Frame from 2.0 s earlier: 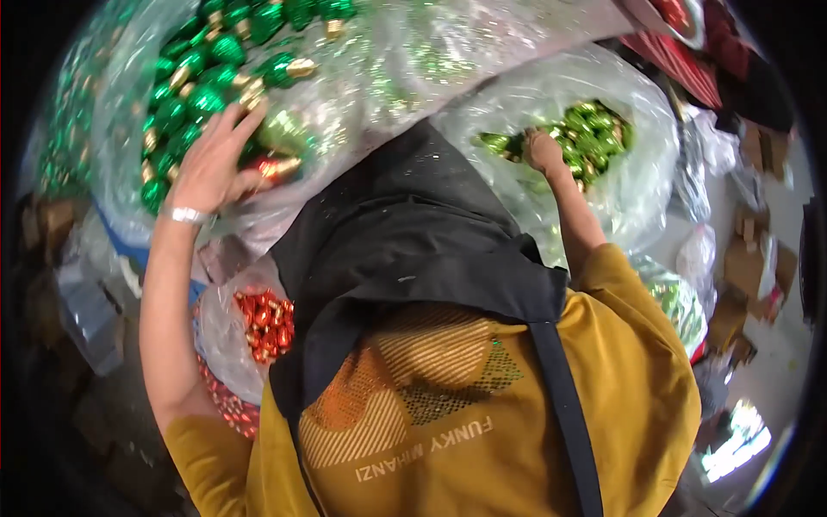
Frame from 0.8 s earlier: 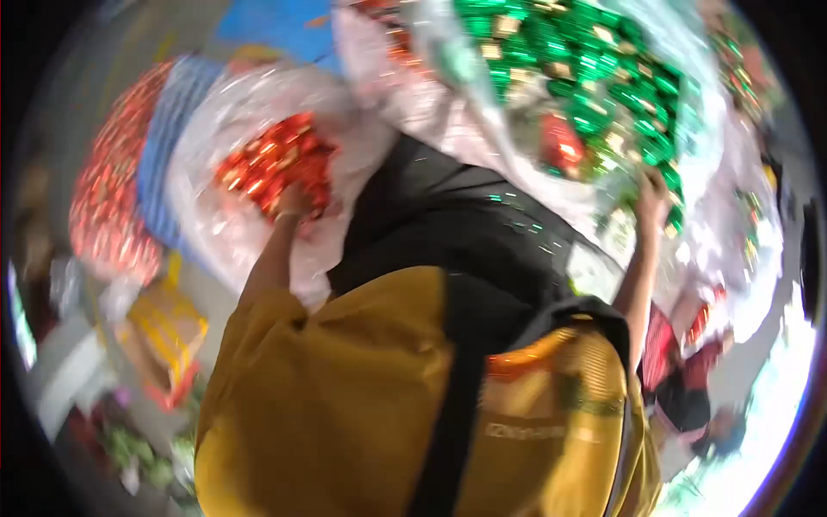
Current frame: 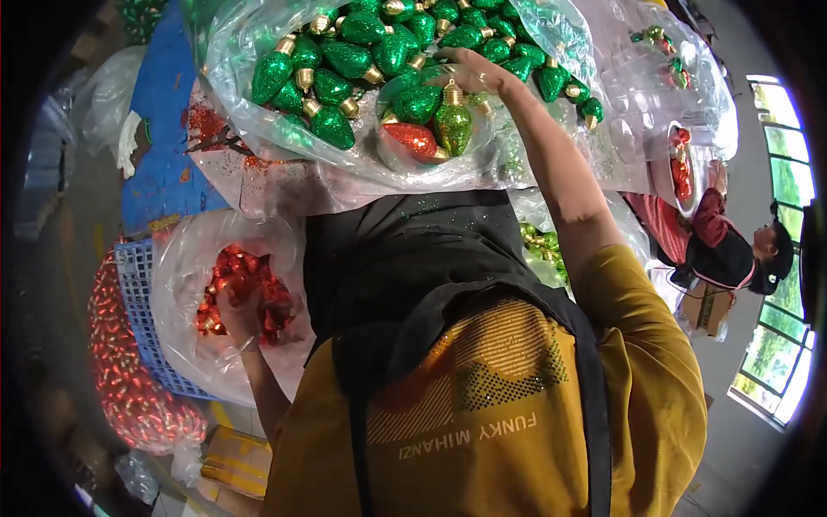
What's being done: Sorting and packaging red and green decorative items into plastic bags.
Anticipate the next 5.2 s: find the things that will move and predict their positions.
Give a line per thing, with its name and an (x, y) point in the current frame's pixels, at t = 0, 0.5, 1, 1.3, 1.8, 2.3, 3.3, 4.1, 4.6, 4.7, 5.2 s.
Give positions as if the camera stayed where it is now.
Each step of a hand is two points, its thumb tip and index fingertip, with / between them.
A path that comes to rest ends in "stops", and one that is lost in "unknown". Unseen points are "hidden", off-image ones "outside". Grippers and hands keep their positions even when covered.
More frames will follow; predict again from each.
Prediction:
clear plastic tub: (429, 124) (429, 124) (425, 143) (428, 142) (412, 155) (433, 127) (452, 169) (457, 161) (467, 162) (468, 161) (461, 154)
green glitter bulb ornament: (416, 103) (416, 103) (411, 125) (410, 128) (405, 128) (416, 105) (433, 135) hidden hidden hidden (448, 118)
red glitter bulb ornament: (239, 284) (455, 133) (466, 154) (461, 159) (429, 165) (459, 138) (480, 191) (469, 159) (481, 159) (482, 163) (477, 156)
lime glitter bulb ornament: hidden (545, 131) (523, 131) (488, 108) (531, 150) (525, 114) hidden hidden hidden hidden (478, 84)
green glitter bulb ornament: hidden (518, 70) (467, 105) (453, 112) (463, 133) (467, 77) (474, 134) hidden hidden hidden (487, 115)
left hand: (255, 285)/(238, 277) (447, 141)/(444, 104) (447, 181)/(456, 147) (443, 186)/(458, 155) (432, 197)/(444, 177) (430, 163)/(449, 140) (450, 201)/(471, 175) (444, 168)/(456, 130) (455, 176)/(460, 140) (458, 179)/(462, 147) (415, 93)/(413, 64)
right hand: (437, 81)/(436, 50) (539, 80)/(507, 45) (474, 124)/(461, 71) (467, 138)/(456, 80) (477, 143)/(445, 90) (472, 108)/(466, 50) (477, 148)/(491, 106) (466, 115)/(474, 100) (445, 108)/(463, 90) (450, 117)/(470, 95) (470, 4)/(457, 31)

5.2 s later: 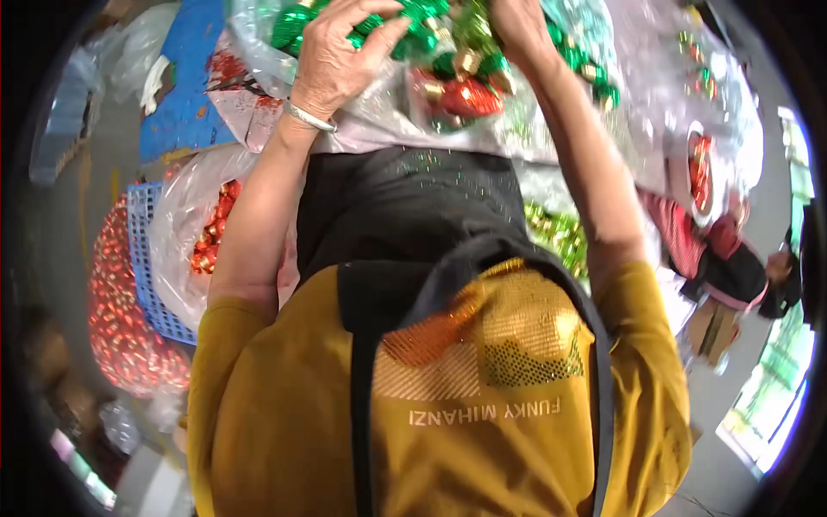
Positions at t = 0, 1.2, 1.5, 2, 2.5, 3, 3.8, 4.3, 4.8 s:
clear plastic tub: (455, 93) (466, 94) (467, 97) (468, 88) (460, 91) (439, 112) (419, 121) (415, 122) (406, 124)
red glitter bulb ornament: (433, 88) (433, 88) (433, 88) (433, 88) (439, 89) (425, 123) (404, 142) stops
lime glitter bulb ornament: hidden hidden hidden (495, 91) (476, 92) (462, 105) (444, 117) (444, 115) (446, 123)
green glitter bulb ornament: (447, 65) (447, 65) (447, 65) (447, 65) hidden hidden (405, 114) stops
red glitter bulb ornament: (470, 97) (472, 98) (476, 99) (494, 38) (488, 60) (449, 71) (432, 83) (428, 79) (424, 73)
lime glitter bulb ornament: (474, 28) (535, 86) (535, 86) (535, 86) (535, 86) (535, 86) (546, 50) (465, 58) (431, 96)
green glitter bulb ornament: (488, 65) (488, 65) (492, 56) (556, 83) (560, 73) (560, 73) hidden hidden hidden
left hand: (413, 33)/(412, 7) (464, 101)/(443, 77) (458, 113)/(448, 81) (471, 68)/(479, 31) (482, 54)/(519, 34) (436, 87)/(456, 55) (416, 98)/(437, 64) (423, 96)/(429, 64) (421, 88)/(437, 64)
right hand: outside (531, 44)/(544, 58) (502, 74)/(530, 71) (564, 94)/(575, 97) (480, 120)/(485, 113) (488, 152)/(489, 149) (538, 53)/(532, 46) (474, 44)/(472, 45) (433, 88)/(446, 70)

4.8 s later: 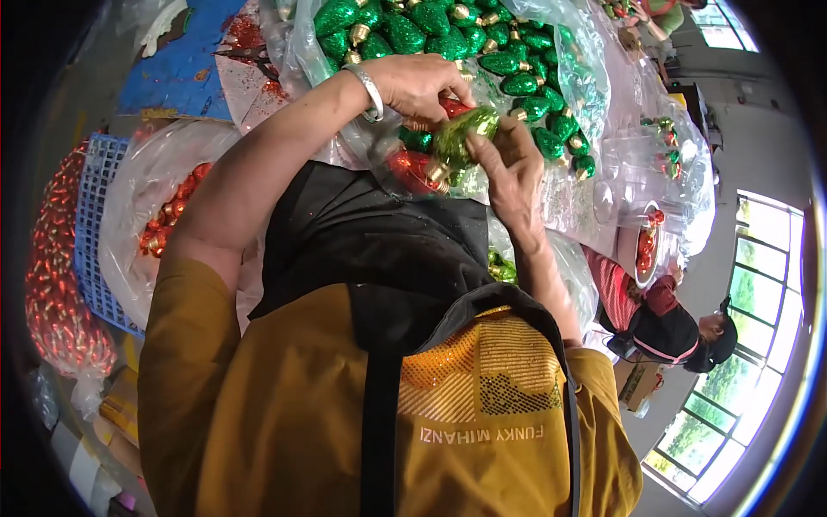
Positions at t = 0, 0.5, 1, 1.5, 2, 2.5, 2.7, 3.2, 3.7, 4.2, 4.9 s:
clear plastic tub: (424, 153) (432, 144) (439, 183) (450, 146) (458, 121) (462, 111) (457, 104) (458, 104) (481, 95) (628, 144) (631, 91)
lime glitter bulb ornament: (460, 162) (461, 170) (463, 179) hidden hidden hidden hidden hidden hidden hidden hidden
red glitter bulb ornament: (452, 109) (454, 108) (454, 153) (457, 107) (467, 88) (477, 80) (473, 72) (470, 57) (501, 73) (642, 133) (645, 94)
lime glitter bulb ornament: (463, 136) (412, 134) (416, 186) (430, 149) (448, 133) (447, 105) (441, 98) (440, 108) hidden hidden hidden
green glitter bulb ornament: hidden (564, 139) (553, 136) (490, 127) (491, 124) (491, 116) (484, 108) (486, 112) (510, 115) hidden hidden
left hand: (445, 122)/(464, 103) (443, 103)/(467, 82) (428, 154)/(457, 126) (441, 117)/(466, 95) (427, 147)/(439, 128) (440, 144)/(444, 117) (431, 136)/(441, 110) (457, 127)/(477, 94) (458, 93)/(492, 74) (390, 66)/(399, 45) (311, 101)/(310, 95)
right hand: (469, 130)/(479, 115) (423, 156)/(447, 135) (543, 133)/(559, 124) (475, 162)/(488, 110) (489, 142)/(474, 104) (484, 146)/(468, 111) (478, 138)/(463, 100) (464, 119)/(463, 77) (481, 133)/(498, 112) (645, 154)/(650, 152) (648, 140)/(668, 148)

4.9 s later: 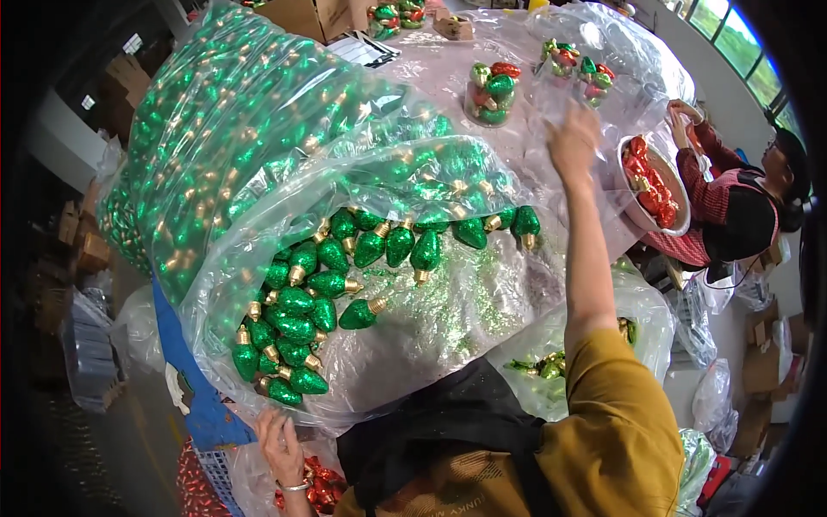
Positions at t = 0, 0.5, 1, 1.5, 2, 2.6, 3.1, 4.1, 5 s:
clear plastic tub: hidden hidden (395, 343) (393, 357) (362, 348) (362, 348) (362, 348) (365, 364) (362, 385)
red glitter bulb ornament: hidden hidden hidden hidden (296, 452) hidden hidden (348, 402) (348, 402)
green glitter bulb ornament: hidden hidden hidden hidden (301, 393) (305, 374) (312, 381) (376, 374) (378, 407)
left hand: (290, 423)/(286, 418) (277, 450)/(272, 444) (314, 494)/(309, 493) (317, 473)/(293, 462) (300, 453)/(281, 445) (303, 383)/(305, 343) (298, 386)/(308, 368) (363, 392)/(350, 373) (330, 389)/(336, 380)
right hand: (547, 124)/(569, 103) (595, 212)/(582, 197) (405, 353)/(386, 344) (418, 370)/(379, 347) (391, 390)/(361, 368) (576, 357)/(582, 354) (566, 348)/(574, 338) (416, 400)/(420, 385) (362, 385)/(362, 379)

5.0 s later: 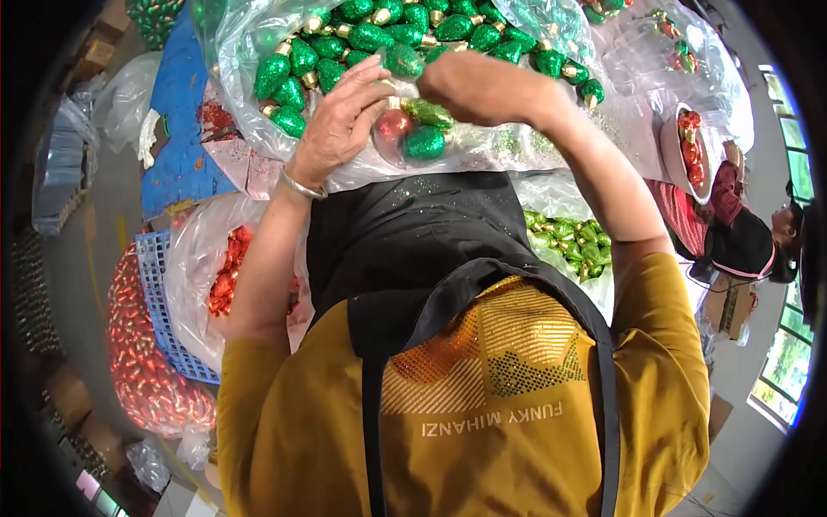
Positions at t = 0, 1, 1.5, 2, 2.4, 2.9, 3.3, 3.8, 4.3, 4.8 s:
clear plastic tub: (411, 119) (408, 122) (420, 116) (423, 112) (418, 104) (423, 105) (404, 122) stops
red glitter bulb ornament: (393, 127) (393, 127) (393, 127) (393, 127) (393, 127) (407, 113) (388, 133) stops
lime glitter bulb ornament: (430, 114) hidden hidden hidden hidden hidden (409, 109) stops
left hand: (377, 103)/(394, 92) (376, 104)/(391, 95) (383, 104)/(400, 93) (391, 107)/(406, 93) (393, 106)/(405, 88) (393, 110)/(402, 94) (342, 127)/(351, 118) (280, 142)/(278, 121) (258, 284)/(248, 272) (281, 278)/(265, 267)
right hand: (433, 98)/(433, 95) (415, 111)/(417, 102) (423, 122)/(428, 117) (429, 115)/(430, 105) (429, 93)/(433, 81) (418, 101)/(424, 93) (577, 213)/(584, 214) (531, 251)/(534, 232) (598, 193)/(590, 193) (481, 66)/(483, 53)

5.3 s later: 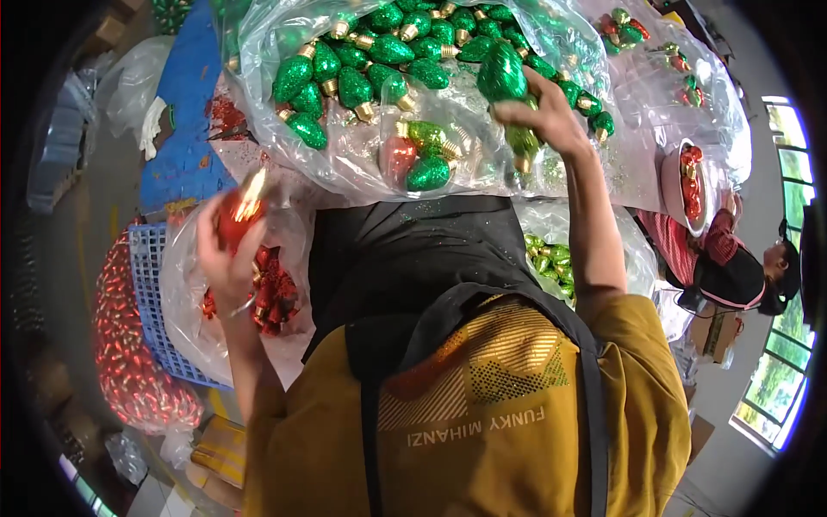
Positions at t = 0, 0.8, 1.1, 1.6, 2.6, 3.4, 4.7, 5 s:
clear plastic tub: (419, 142) (419, 142) (419, 142) (419, 142) (419, 142) (419, 142) (419, 142) (442, 151)
green glitter bulb ornament: (428, 173) (428, 173) (428, 173) (428, 173) (430, 163) (451, 156) (451, 156) (456, 151)
lime glitter bulb ornament: (522, 137) (532, 179) (536, 187) (515, 109) hidden hidden (532, 115) (532, 115)
green glitter bulb ornament: (501, 74) (494, 145) (511, 146) (480, 90) (476, 76) stops
red glitter bulb ornament: (240, 217) (442, 154) (438, 136) (338, 95) (402, 77) (418, 80) hidden (443, 129)
left hand: (257, 226)/(227, 199) (431, 169)/(436, 145) (429, 153)/(431, 123) (342, 122)/(318, 74) (405, 94)/(385, 57) (424, 100)/(402, 61) (437, 139)/(443, 130) (424, 120)/(440, 107)
right hand: (490, 114)/(503, 74) (503, 195)/(494, 134) (510, 184)/(512, 128) (502, 106)/(518, 88) (444, 160)/(421, 153) (458, 138)/(458, 136) (494, 175)/(475, 168) (496, 181)/(482, 174)

